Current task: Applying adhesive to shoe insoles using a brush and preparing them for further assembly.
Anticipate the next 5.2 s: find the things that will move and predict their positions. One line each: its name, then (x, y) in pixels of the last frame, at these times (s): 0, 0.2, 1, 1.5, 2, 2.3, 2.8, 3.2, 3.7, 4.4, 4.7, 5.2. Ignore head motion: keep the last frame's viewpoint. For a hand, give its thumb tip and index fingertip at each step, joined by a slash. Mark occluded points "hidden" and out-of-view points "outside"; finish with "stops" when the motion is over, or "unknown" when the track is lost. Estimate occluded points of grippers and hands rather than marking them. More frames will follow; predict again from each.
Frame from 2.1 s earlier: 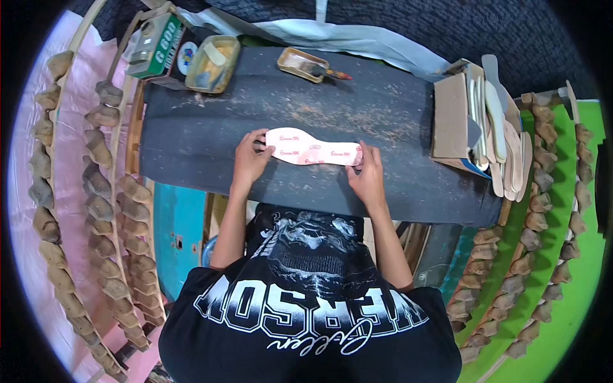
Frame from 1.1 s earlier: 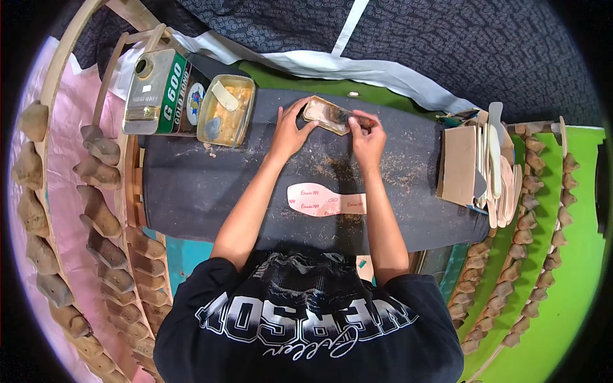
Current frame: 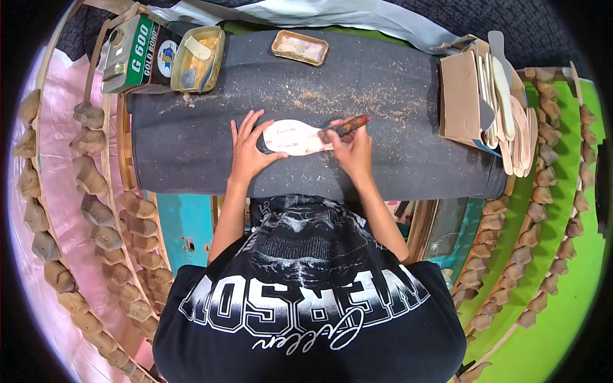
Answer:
red-handled glue brush: (345, 127) (385, 122) (314, 140) (378, 94) (317, 42) (323, 31) (306, 33) (299, 35) (325, 114) (333, 123) (349, 120) (340, 102)
left hand: (287, 159)/(272, 123) (288, 155)/(271, 124) (287, 154)/(270, 126) (290, 157)/(272, 129) (291, 157)/(273, 128) (291, 157)/(274, 129) (291, 156)/(274, 128) (291, 155)/(275, 129) (292, 152)/(274, 124) (296, 160)/(275, 136) stops
right hand: (335, 131)/(347, 121) (367, 120)/(375, 117) (314, 134)/(318, 129) (362, 92)/(371, 86) (310, 45)/(316, 36) (312, 39)/(321, 34) (301, 43)/(303, 25) (295, 43)/(300, 31) (314, 118)/(321, 107) (323, 126)/(330, 123) (332, 122)/(338, 122) (321, 109)/(330, 106)

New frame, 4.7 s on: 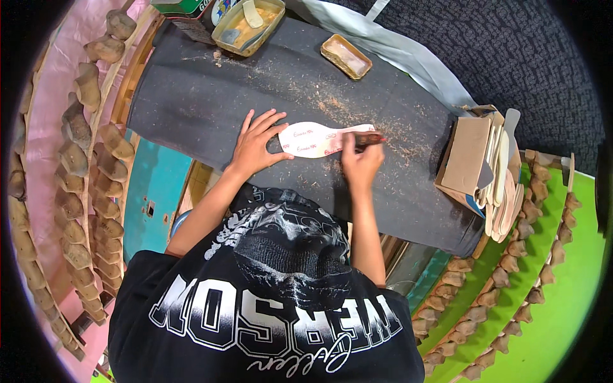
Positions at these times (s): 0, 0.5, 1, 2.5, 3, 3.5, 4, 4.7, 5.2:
red-handled glue brush: (364, 139) (363, 119) (335, 114) (401, 131) (409, 152) (343, 143) (328, 151) (402, 132) (386, 142)
right hand: (347, 135)/(353, 137) (341, 119)/(350, 119) (316, 119)/(324, 117) (387, 128)/(393, 126) (389, 145)/(395, 145) (334, 144)/(339, 141) (328, 151)/(335, 146) (387, 129)/(394, 129) (369, 139)/(374, 138)

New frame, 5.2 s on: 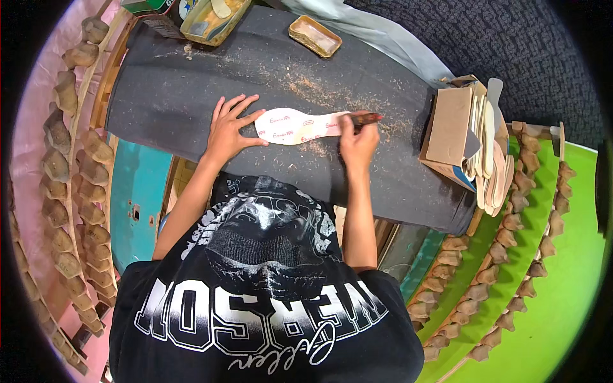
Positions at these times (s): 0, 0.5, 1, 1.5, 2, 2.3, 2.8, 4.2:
white insole with red lettering: (305, 126) (300, 125) (308, 119) (311, 114) stops
red-handled glue brush: (362, 119) (321, 121) (289, 120) (291, 121) (328, 106) (311, 112) (313, 91) (307, 89)
left hand: (264, 146)/(264, 114) (263, 143)/(260, 109) (266, 134)/(265, 103) (274, 124)/(269, 92) (276, 127)/(276, 98) stops
right hand: (345, 117)/(350, 116) (310, 124)/(315, 121) (288, 122)/(293, 117) (293, 121)/(295, 114) (313, 108)/(318, 104) (301, 114)/(306, 111) (299, 98)/(305, 93) (293, 94)/(303, 87)

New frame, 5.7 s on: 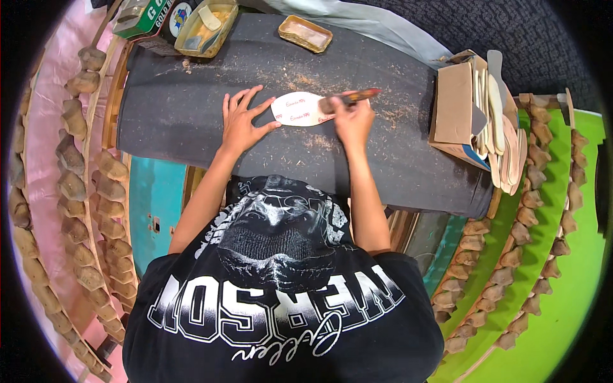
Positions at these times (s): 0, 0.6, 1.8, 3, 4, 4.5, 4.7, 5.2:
red-handled glue brush: (349, 99) (343, 103) (355, 104) (301, 114) (396, 116) (381, 110) (372, 115) (380, 108)
left hand: (278, 126)/(274, 101) (293, 128)/(291, 92) (281, 136)/(276, 106) stops
right hand: (333, 100)/(342, 97) (335, 104)/(347, 102) (338, 103)/(347, 101) (292, 116)/(303, 111) (380, 109)/(389, 109) (364, 107)/(375, 106) (354, 111)/(365, 109) (363, 104)/(373, 103)

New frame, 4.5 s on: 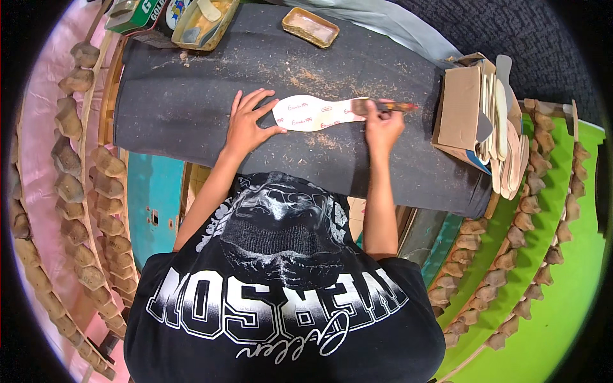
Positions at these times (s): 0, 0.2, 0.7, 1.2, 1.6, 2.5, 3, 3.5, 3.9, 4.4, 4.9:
red-handled glue brush: (383, 106) (373, 111) (381, 104) (362, 91) (331, 90) (321, 73) (333, 19) (325, 17) (328, 26) stops
right hand: (366, 102)/(377, 101) (356, 107)/(366, 105) (366, 100)/(375, 98) (342, 90)/(354, 88) (312, 93)/(324, 87) (303, 77)/(314, 70) (320, 20)/(324, 19) (314, 20)/(322, 19) (316, 29)/(332, 18) (361, 76)/(365, 67) (368, 107)/(367, 108)

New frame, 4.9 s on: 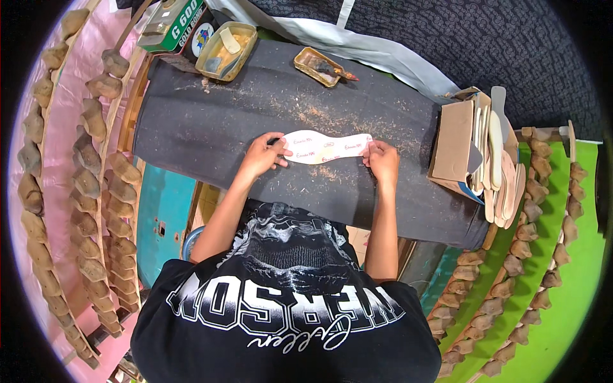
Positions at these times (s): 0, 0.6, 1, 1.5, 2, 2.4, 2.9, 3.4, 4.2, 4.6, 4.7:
white insole with red lettering: (328, 146) (298, 184) (262, 243) (260, 284) (241, 292) (224, 268) (223, 257) (221, 262) (221, 262) hidden hidden
left hand: (284, 139)/(283, 138) (261, 186)/(258, 190) (241, 243)/(232, 248) (243, 290)/(236, 290) (222, 294)/(215, 289) (211, 271)/(204, 263) (213, 264)/(202, 249) (220, 271)/(209, 259) (328, 284)/(328, 280) (377, 235)/(376, 232) (398, 225)/(397, 221)
right hand: (370, 143)/(369, 144) (348, 175)/(357, 180) (311, 226)/(321, 229) (294, 270)/(303, 271) (274, 292)/(273, 282) (250, 280)/(249, 267) (244, 270)/(246, 257) (242, 279)/(244, 263) (337, 296)/(351, 279) (365, 264)/(377, 244) (378, 256)/(393, 236)

